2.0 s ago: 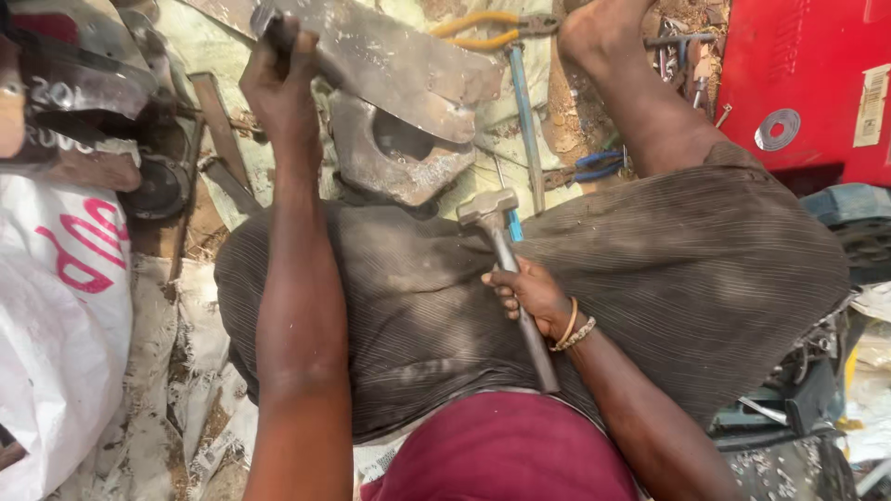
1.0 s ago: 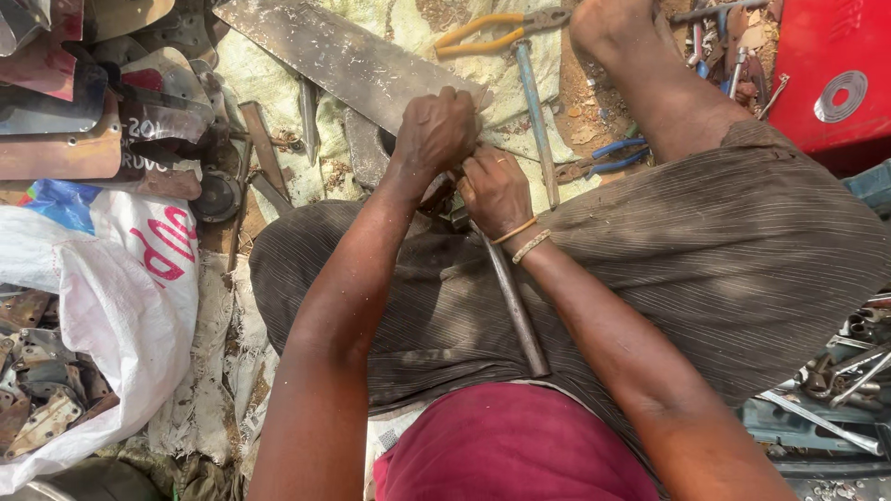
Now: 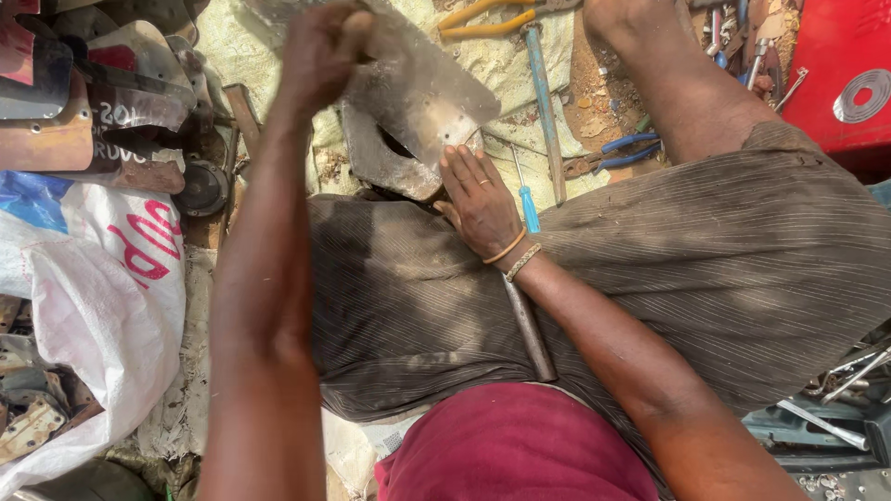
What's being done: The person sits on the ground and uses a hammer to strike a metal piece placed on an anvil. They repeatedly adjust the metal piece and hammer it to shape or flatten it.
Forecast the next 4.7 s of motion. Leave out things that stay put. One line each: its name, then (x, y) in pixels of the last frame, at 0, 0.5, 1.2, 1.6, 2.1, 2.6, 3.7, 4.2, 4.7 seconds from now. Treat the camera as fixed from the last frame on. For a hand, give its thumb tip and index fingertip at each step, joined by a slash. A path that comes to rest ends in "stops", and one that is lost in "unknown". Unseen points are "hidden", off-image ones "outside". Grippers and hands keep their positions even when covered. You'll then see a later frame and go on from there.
worn grey fan blade: (387, 58) (371, 68) (361, 106) (358, 71) (325, 82) (283, 68) (279, 91) (315, 86) hidden
rusty blade bracket: (359, 39) (304, 118) hidden hidden hidden hidden hidden hidden hidden
small metal nut: hidden hidden hidden hidden (521, 35) (510, 31) (445, 67) hidden hidden
left hand: (371, 16)/(385, 25) (271, 109)/(279, 136) (197, 175)/(178, 163) (325, 81)/(304, 75) (270, 79)/(260, 56) (219, 78)/(211, 63) (220, 99)/(211, 81) (236, 101)/(218, 83) outside
right hand: (433, 209)/(439, 159) (434, 201)/(440, 152) (429, 170)/(431, 159) (407, 106)/(413, 104) (510, 4)/(511, 14) outside/(493, 6) (449, 63)/(470, 72) (437, 50)/(437, 51) (451, 71)/(454, 72)

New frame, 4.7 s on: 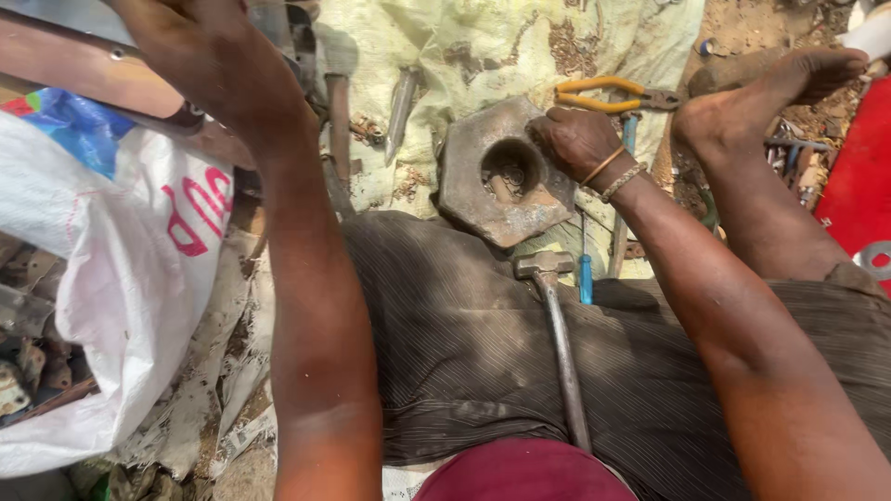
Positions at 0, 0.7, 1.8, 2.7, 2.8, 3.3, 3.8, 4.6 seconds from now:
left hand: outside (408, 55)/(402, 43) (405, 44)/(402, 63) (404, 50)/(395, 89) (407, 52)/(396, 92) (395, 61)/(397, 62) (376, 81)/(380, 72) (382, 60)/(381, 65)
right hand: (538, 136)/(541, 137) (555, 126)/(541, 132) (536, 131)/(540, 130) (533, 129)/(535, 129) (531, 133)/(534, 136) (541, 182)/(535, 191) outside outside

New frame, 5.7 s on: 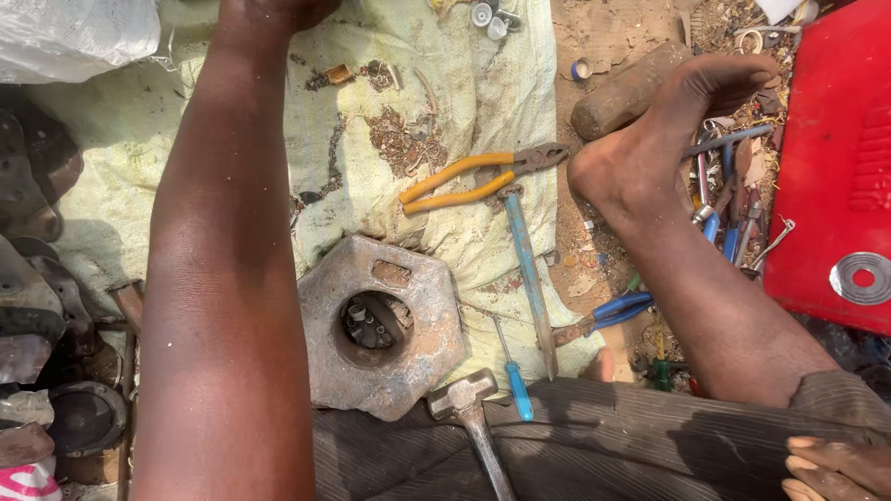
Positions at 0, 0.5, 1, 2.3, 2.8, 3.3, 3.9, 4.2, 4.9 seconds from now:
metal-handled hammer: (490, 461) (490, 461) (490, 461) (490, 461) (490, 461) (490, 461) (545, 457) outside outside
cream fan blade with bracket: hidden hidden (319, 6) (268, 211) (281, 356) (322, 265) (302, 302) (312, 325) (347, 317)
bunch of brown fan blades: hidden hidden (159, 80) (387, 463) stops
right hand: (712, 78)/(733, 60) (667, 89)/(785, 65) (661, 176)/(702, 108) (734, 423)/(754, 410) (620, 321)/(579, 304) (497, 363)/(511, 329) (535, 442)/(517, 425) outside/(548, 454) outside

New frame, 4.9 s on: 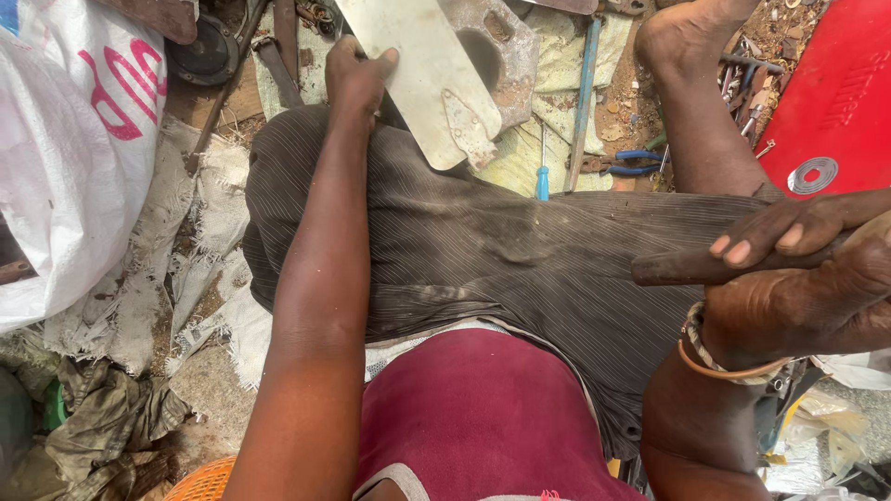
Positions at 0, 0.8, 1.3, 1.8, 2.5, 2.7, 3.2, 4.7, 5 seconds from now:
metal-handled hammer: (807, 250) (762, 83) (600, 109) (528, 166) (557, 193) (562, 217) (774, 143) (675, 66) (513, 165)
cream fan blade with bracket: (418, 58) (419, 58) (419, 54) (412, 67) (424, 69) (422, 67) (437, 65) (435, 54) (431, 51)
left hand: (386, 49)/(358, 37) (411, 66)/(368, 51) (413, 61)/(361, 40) (406, 54)/(354, 29) (396, 58)/(361, 46) (379, 40)/(359, 40) (399, 38)/(360, 23) (395, 39)/(367, 34) (395, 32)/(362, 26)
right hand: (764, 232)/(800, 214) (686, 143)/(705, 137) (570, 156)/(584, 162) (530, 194)/(542, 199) (533, 231)/(544, 224) (535, 237)/(551, 236) (559, 170)/(569, 168) (597, 164)/(612, 170) (536, 183)/(551, 185)

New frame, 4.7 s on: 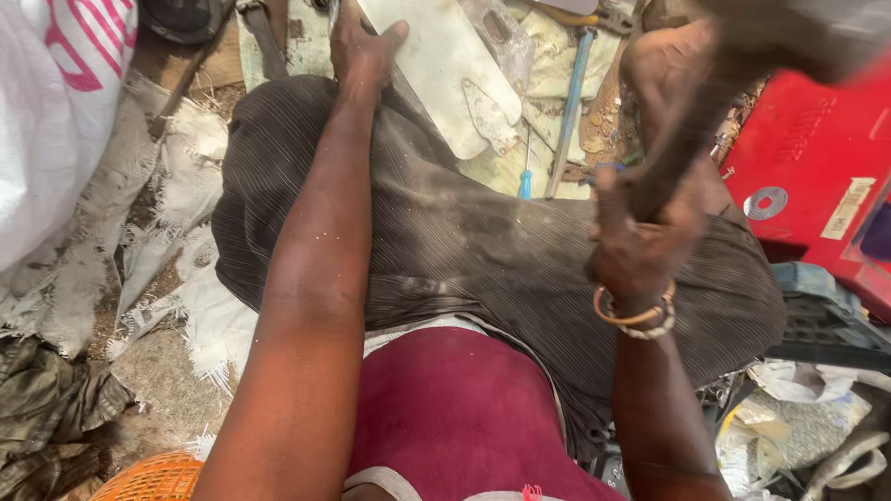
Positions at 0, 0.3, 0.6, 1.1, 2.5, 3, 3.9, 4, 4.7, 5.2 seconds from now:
metal-handled hammer: (703, 104) (521, 177) (609, 194) (788, 170) (785, 186) (796, 218) (509, 198) (555, 209) (548, 214) (536, 216)
cream fan blade with bracket: (443, 58) (439, 55) (440, 69) (443, 94) (446, 102) (438, 100) (429, 96) (438, 96) (437, 79) (431, 48)
left hand: (405, 37)/(375, 27) (406, 30)/(372, 19) (394, 34)/(365, 27) (407, 41)/(348, 10) (387, 39)/(355, 33) (387, 46)/(351, 33) (390, 38)/(361, 38) (390, 37)/(351, 24) (316, 10)/(306, 10) (339, 8)/outside
right hand: (604, 187)/(618, 194) (534, 198)/(548, 202) (566, 233)/(585, 239) (688, 203)/(702, 220) (636, 180)/(650, 192) (715, 179)/(721, 198) (487, 243)/(502, 245) (512, 237)/(529, 242) (524, 231)/(540, 228) (509, 165)/(532, 148)

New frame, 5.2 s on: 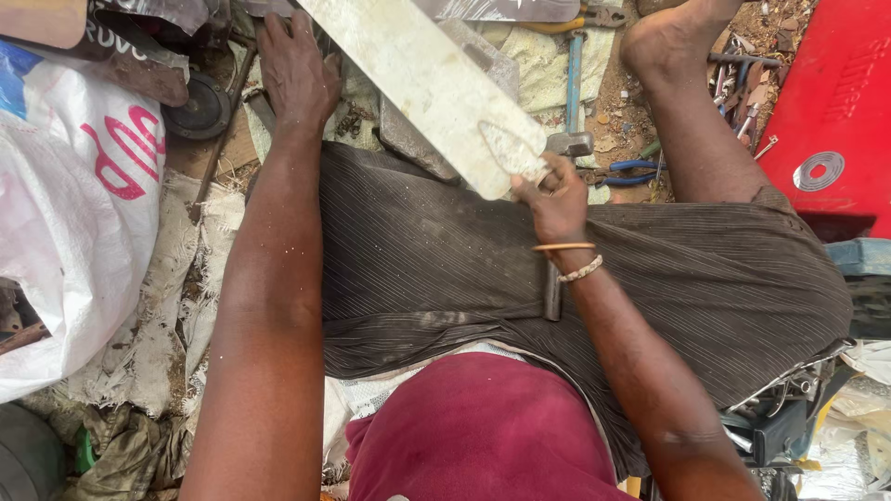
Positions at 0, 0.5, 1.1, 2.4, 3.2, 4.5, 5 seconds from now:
metal-handled hammer: (555, 223) (557, 226) (557, 226) (582, 202) (577, 204) (835, 102) (841, 145)
cream fan blade with bracket: (418, 77) (437, 36) (432, 24) (414, 5) stops
pointed steel punch: hidden (327, 43) (295, 55) outside outside (510, 10) (507, 11)
left hand: (326, 58)/(303, 29) (341, 67)/(307, 52) (274, 60)/(300, 68) (491, 9)/outside (491, 13)/outside (516, 38)/outside (519, 40)/(514, 6)
right hand: (514, 180)/(538, 154) (472, 112)/(517, 49) (463, 124)/(489, 62) (572, 217)/(561, 195) (562, 216)/(552, 198) (656, 51)/outside outside

